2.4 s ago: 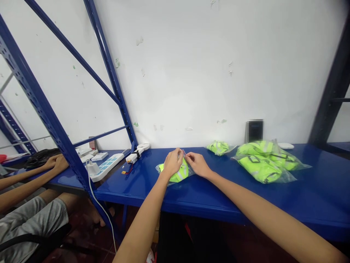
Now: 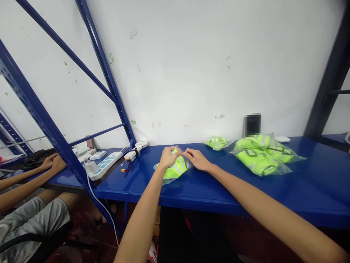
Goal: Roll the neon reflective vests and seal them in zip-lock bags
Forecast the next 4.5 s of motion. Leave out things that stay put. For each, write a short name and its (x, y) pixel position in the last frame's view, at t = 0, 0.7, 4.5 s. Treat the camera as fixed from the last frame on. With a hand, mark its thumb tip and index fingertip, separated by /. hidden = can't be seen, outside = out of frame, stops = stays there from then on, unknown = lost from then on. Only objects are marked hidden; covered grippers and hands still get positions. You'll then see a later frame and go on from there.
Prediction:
rolled neon reflective vest: (173, 167) (173, 167) (176, 156)
clear zip-lock bag: (174, 167) (173, 165) (179, 156)
left hand: (181, 153)/(181, 153) (180, 149)/(181, 155) (179, 164)/(183, 163)
right hand: (184, 153)/(186, 159) (183, 154)/(184, 158) (275, 139)/(285, 138)

